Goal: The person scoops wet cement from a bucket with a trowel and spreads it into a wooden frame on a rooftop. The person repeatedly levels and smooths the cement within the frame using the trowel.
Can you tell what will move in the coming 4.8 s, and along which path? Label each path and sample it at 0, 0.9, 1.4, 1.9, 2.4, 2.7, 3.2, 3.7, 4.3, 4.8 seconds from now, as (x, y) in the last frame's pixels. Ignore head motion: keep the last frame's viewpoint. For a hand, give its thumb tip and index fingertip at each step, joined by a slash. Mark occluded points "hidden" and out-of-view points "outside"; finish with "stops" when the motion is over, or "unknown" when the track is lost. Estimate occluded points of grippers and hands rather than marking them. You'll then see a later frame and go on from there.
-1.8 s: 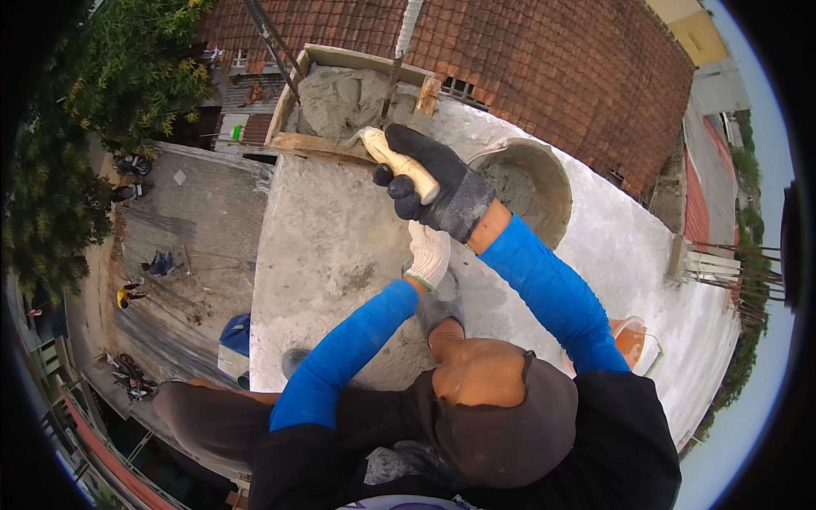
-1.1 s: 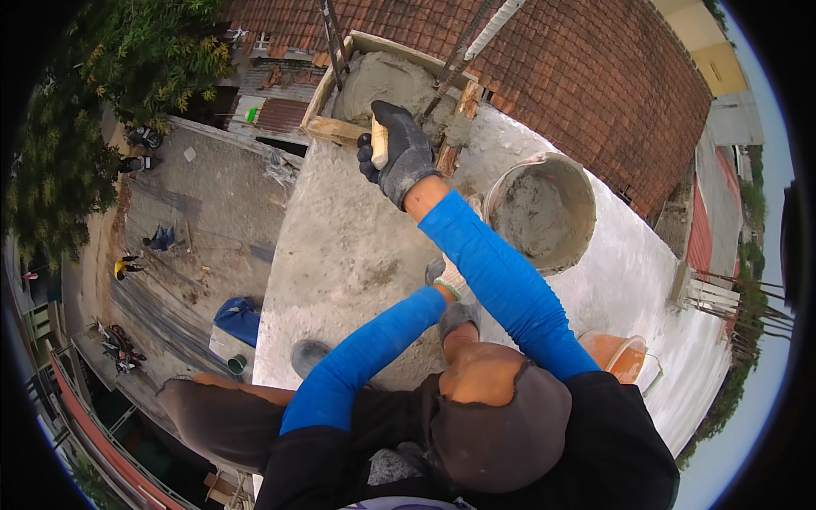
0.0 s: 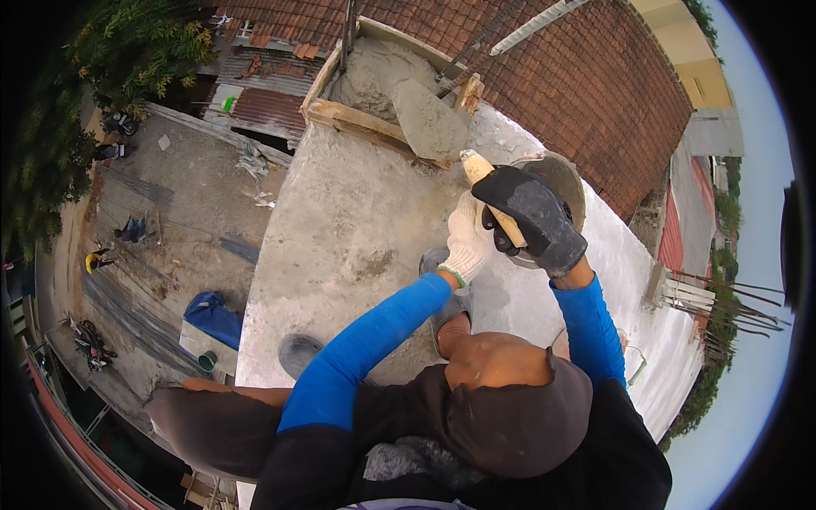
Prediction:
trowel with wooden handle: (459, 153) (544, 243) (540, 254) (552, 260) (557, 224) (498, 160) (459, 128) (460, 129) (476, 149) (462, 165)
left hand: (485, 202)/(485, 197) (499, 183)/(485, 172) (496, 182)/(482, 172) (490, 178)/(481, 171) (471, 181)/(477, 184) (447, 184)/(456, 182) (433, 196)/(460, 197) (436, 177)/(458, 184) (434, 180)/(456, 193) (404, 175)/(428, 179)
right hand: (506, 204)/(493, 175) (551, 264)/(547, 253) (553, 280)/(545, 261) (569, 289)/(557, 269) (584, 264)/(568, 240) (517, 187)/(502, 180) (437, 150)/(447, 152) (450, 146)/(472, 137) (472, 188)/(481, 189) (455, 160)/(454, 163)

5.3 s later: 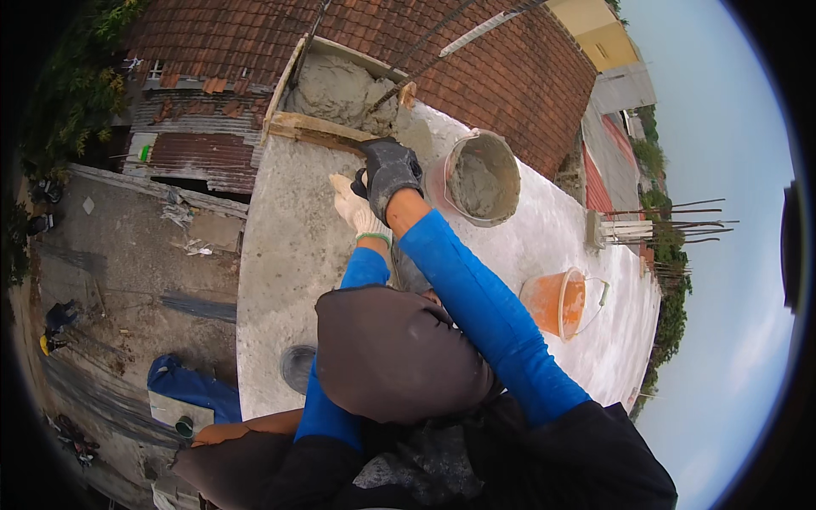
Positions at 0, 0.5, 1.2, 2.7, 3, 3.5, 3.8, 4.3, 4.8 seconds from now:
trowel with wooden handle: (403, 138) (409, 127) (425, 154) (494, 188) (502, 155) (529, 171) (510, 200) (490, 218) (510, 221)
left hand: (330, 176)/(350, 178) (319, 175)/(336, 181) (331, 173)/(336, 178) (436, 159)/(426, 157) (434, 156)/(424, 156) (457, 162)/(444, 157) (464, 170)/(450, 161) (456, 172)/(444, 164) (435, 170)/(424, 167)
right hand: (361, 185)/(365, 156) (361, 147)/(361, 149) (431, 196)/(421, 194) (517, 212)/(508, 191) (520, 188)/(511, 170) (553, 201)/(540, 174) (527, 225)/(521, 202) (510, 235)/(498, 224) (535, 242)/(522, 229)

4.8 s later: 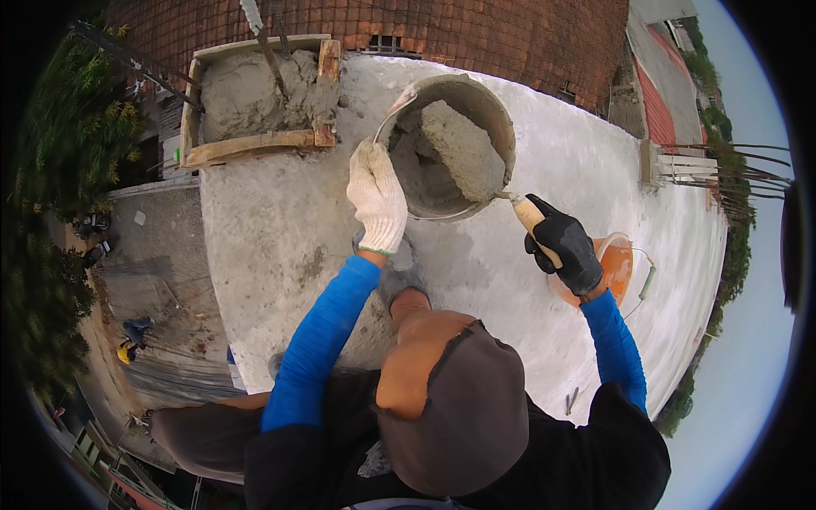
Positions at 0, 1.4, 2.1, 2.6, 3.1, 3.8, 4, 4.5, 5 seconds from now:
trowel with wooden handle: (502, 194) (259, 117) (264, 125) (301, 124) (460, 135) (446, 161) (479, 124) (490, 118) (495, 145)
left hand: (375, 149)/(372, 143) (236, 166)/(246, 154) (233, 170)/(245, 156) (237, 166)/(248, 153) (295, 148)/(306, 136) (376, 129)/(383, 131) (376, 127)/(387, 128) (386, 126)/(389, 127) (398, 135)/(386, 128)
right hand: (538, 226)/(525, 200) (302, 134)/(270, 110) (309, 145)/(283, 107) (348, 149)/(317, 116) (514, 194)/(509, 134) (498, 194)/(479, 175) (518, 160)/(497, 130) (527, 155)/(504, 134) (514, 152)/(519, 140)

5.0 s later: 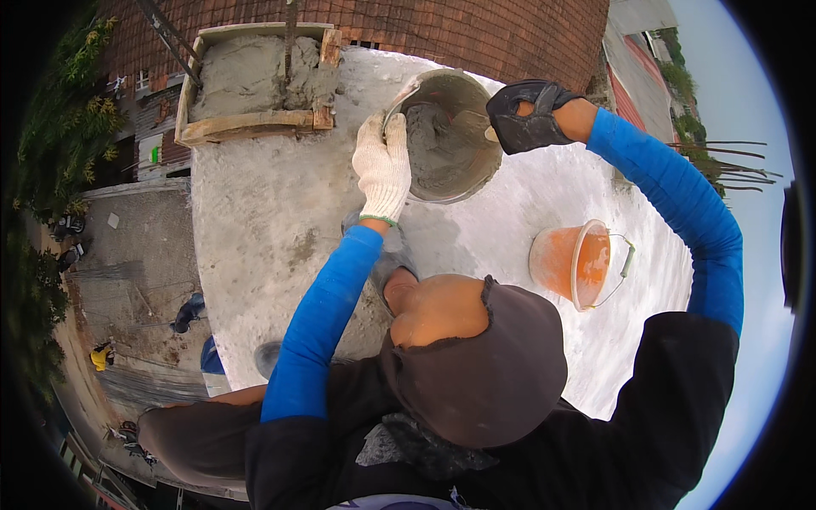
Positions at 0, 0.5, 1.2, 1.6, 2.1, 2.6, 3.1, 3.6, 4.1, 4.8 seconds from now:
trowel with wooden handle: (485, 131) (466, 166) (492, 174) (451, 118) (314, 65) (342, 51) (324, 59) (339, 45) (340, 81) (334, 111)
cement-coated bucket of wet cement: (442, 136) (443, 135) (442, 133) (426, 146) stops
left hand: (397, 117)/(383, 113) (389, 119)/(378, 114) (373, 120)/(371, 121) (347, 120)/(355, 122) (285, 119)/(310, 115) (294, 117)/(324, 113) (276, 124)/(311, 118) (286, 118)/(316, 112) (282, 119)/(311, 114) (266, 141)/(288, 131)
right hand: (503, 137)/(506, 127) (498, 170)/(499, 172) (533, 197)/(513, 184) (499, 175)/(494, 140) (310, 79)/(327, 80) (344, 74)/(360, 80) (325, 75)/(346, 80) (349, 67)/(362, 53) (364, 110)/(383, 105) (362, 134)/(377, 115)

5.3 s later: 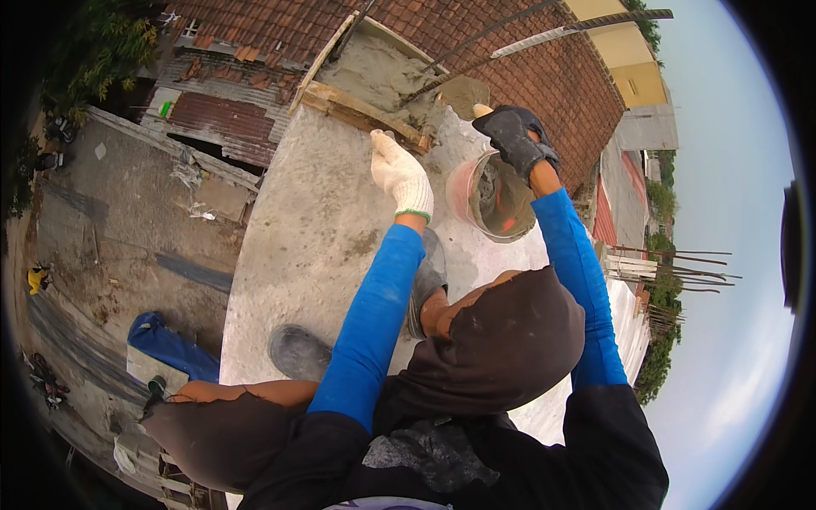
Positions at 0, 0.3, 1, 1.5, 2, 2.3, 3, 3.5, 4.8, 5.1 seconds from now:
trowel with wooden handle: (474, 107) (472, 105) (488, 121) (468, 135) (474, 118) (469, 116) (463, 132) (420, 119) (397, 100) (383, 105)
left hand: (374, 132)/(381, 132) (374, 132)/(383, 134) (369, 129)/(379, 129) (366, 130)/(375, 130) (372, 129)/(380, 130) (374, 129)/(384, 133) (366, 131)/(373, 134) (310, 135)/(317, 147) (275, 152)/(283, 158) (280, 149)/(290, 151)
right hand: (471, 121)/(487, 127) (472, 118)/(488, 126) (509, 130)/(503, 132) (465, 156)/(475, 154) (466, 136)/(478, 137) (465, 135)/(474, 138) (465, 154)/(464, 163) (427, 125)/(417, 132) (391, 105)/(380, 116) (382, 121)/(374, 128)

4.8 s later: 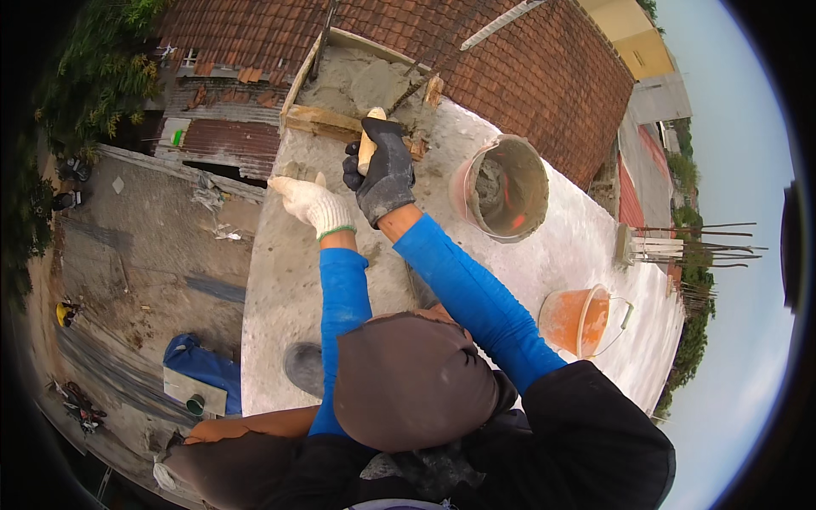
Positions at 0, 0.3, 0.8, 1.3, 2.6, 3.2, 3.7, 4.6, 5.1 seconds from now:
trowel with wooden handle: (376, 111) (361, 119) (536, 150) (534, 189) (541, 223) (487, 131) (489, 126) (455, 75) (463, 84)
left hand: (269, 179)/(281, 182) (273, 176)/(287, 174) (333, 151)/(340, 149) (451, 163)/(448, 162) (428, 168)/(429, 164) (389, 156)/(378, 149) (377, 153)/(373, 148) (379, 181)/(380, 174) (385, 199)/(369, 191)
right hand: (370, 118)/(363, 130) (361, 136)/(357, 144) (586, 187)/(574, 163) (549, 220)/(547, 202) (567, 251)/(551, 232) (520, 151)/(504, 123) (525, 162)/(515, 126) (498, 69)/(480, 56) (516, 67)/(505, 58)

